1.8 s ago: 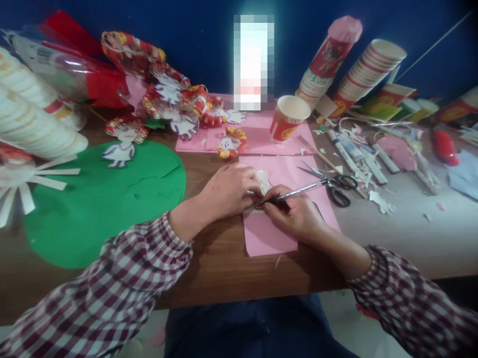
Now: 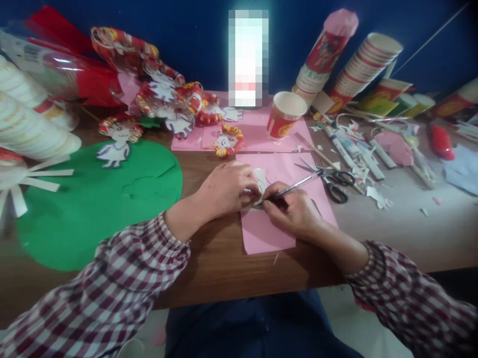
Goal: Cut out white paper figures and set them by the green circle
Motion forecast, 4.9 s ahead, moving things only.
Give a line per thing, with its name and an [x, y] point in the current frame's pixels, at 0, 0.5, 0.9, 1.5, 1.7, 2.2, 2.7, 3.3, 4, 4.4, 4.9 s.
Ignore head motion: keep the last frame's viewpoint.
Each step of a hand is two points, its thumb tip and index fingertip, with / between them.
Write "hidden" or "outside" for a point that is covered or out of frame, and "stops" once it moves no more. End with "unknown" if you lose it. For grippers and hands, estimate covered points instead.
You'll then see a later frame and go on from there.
black and clear pen: [288, 189] [292, 185] [296, 181] [320, 189] [294, 204] [286, 205] [283, 206] [281, 207] [281, 206] [284, 205] [291, 204]
right hand: [266, 203]/[264, 201] [266, 203]/[266, 201] [273, 197]/[273, 198] [286, 185]/[278, 179] [278, 189]/[270, 188] [269, 192]/[263, 189] [269, 194]/[262, 189] [272, 194]/[263, 189] [272, 194]/[263, 189] [269, 193]/[263, 189] [270, 191]/[265, 185]

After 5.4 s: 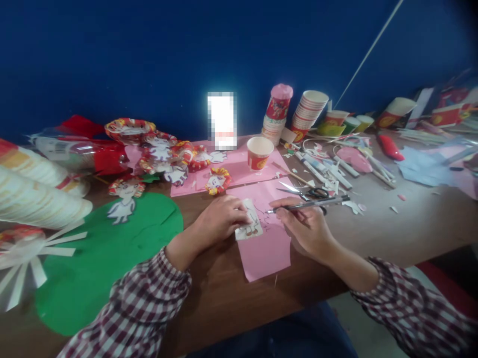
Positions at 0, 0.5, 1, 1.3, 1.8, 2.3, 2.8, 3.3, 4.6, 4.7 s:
black and clear pen: [305, 205] [281, 228] [281, 243] [288, 252] [282, 241] stops
right hand: [277, 210]/[271, 208] [256, 231]/[255, 230] [256, 237]/[254, 238] [261, 246]/[260, 247] [257, 233]/[255, 233] stops

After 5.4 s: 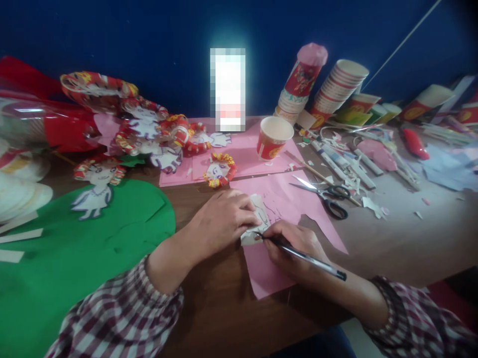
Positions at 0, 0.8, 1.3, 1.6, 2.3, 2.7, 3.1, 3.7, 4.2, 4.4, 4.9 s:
black and clear pen: [301, 256] [306, 243] [294, 246] [293, 246] [293, 247] [294, 248] [296, 248] [310, 238] [279, 218] stops
left hand: [257, 225]/[258, 227] [256, 226]/[262, 228] [256, 224]/[256, 227] [256, 225]/[256, 227] [254, 225]/[256, 227] [256, 225]/[256, 228] [255, 225]/[257, 228] [254, 226]/[260, 227] [257, 227]/[260, 227] [256, 227]/[260, 226] [265, 248]/[264, 238]
right hand: [274, 239]/[265, 241] [270, 234]/[269, 233] [265, 239]/[259, 235] [264, 240]/[257, 235] [263, 238]/[256, 234] [264, 239]/[257, 236] [266, 240]/[260, 239] [281, 224]/[270, 220] [264, 214]/[256, 209] [264, 215]/[254, 208] [267, 216]/[262, 214]

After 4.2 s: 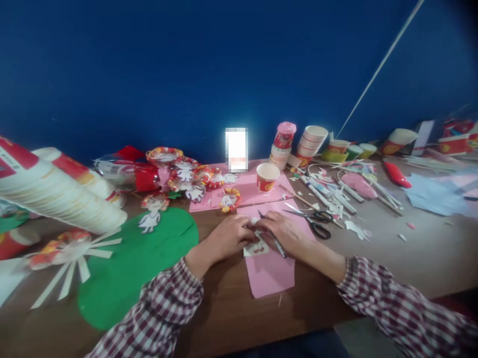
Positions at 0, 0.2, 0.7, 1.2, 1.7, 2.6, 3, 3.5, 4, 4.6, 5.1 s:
black and clear pen: [273, 236] [273, 234] [272, 236] [272, 236] [272, 236] [274, 236] [273, 220] [267, 219] [265, 220] [264, 220] [266, 208]
left hand: [255, 241]/[258, 242] [255, 241]/[259, 242] [260, 256]/[261, 250] [271, 262]/[263, 246] [274, 262]/[265, 245] [280, 265]/[264, 243] stops
right hand: [261, 232]/[256, 228] [261, 233]/[255, 228] [264, 234]/[260, 233] [263, 233]/[259, 231] [263, 232]/[258, 231] [263, 232]/[257, 230] [258, 225]/[251, 225] [251, 232]/[251, 234] [251, 235]/[252, 238] [249, 236]/[251, 239] [251, 224]/[254, 226]

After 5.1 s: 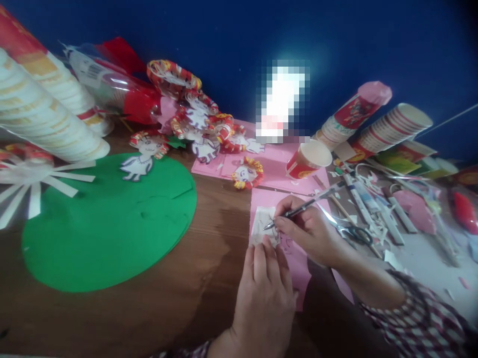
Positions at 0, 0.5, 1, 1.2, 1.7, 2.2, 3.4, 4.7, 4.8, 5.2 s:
black and clear pen: [305, 205] [300, 200] [317, 238] [315, 237] [306, 237] [301, 245] [302, 245] [281, 212] stops
left hand: [288, 278]/[280, 245] [287, 277]/[280, 248] [286, 280]/[278, 247] [285, 278]/[278, 248] [286, 278]/[278, 249] [287, 281]/[279, 248] [298, 285]/[276, 245] stops
right hand: [274, 219]/[276, 221] [272, 208]/[270, 209] [299, 216]/[287, 213] [298, 217]/[288, 213] [291, 221]/[282, 220] [287, 229]/[276, 226] [285, 226]/[272, 222] [264, 229]/[263, 234] stops

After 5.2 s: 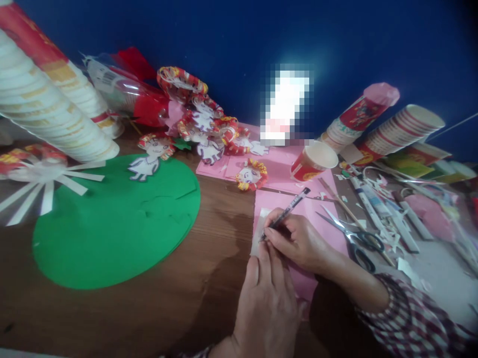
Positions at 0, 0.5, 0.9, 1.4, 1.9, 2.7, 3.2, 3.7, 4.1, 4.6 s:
black and clear pen: [287, 212] [294, 205] [302, 210] [319, 246] [351, 315] [293, 216] [294, 216] [296, 212] [296, 210] [300, 206]
left hand: [302, 290]/[280, 250] [299, 288]/[280, 248] [295, 287]/[280, 248] [282, 276]/[283, 250] [290, 280]/[285, 252] [300, 287]/[279, 251] stops
right hand: [268, 230]/[267, 233] [274, 219]/[273, 222] [276, 223]/[275, 224] unknown

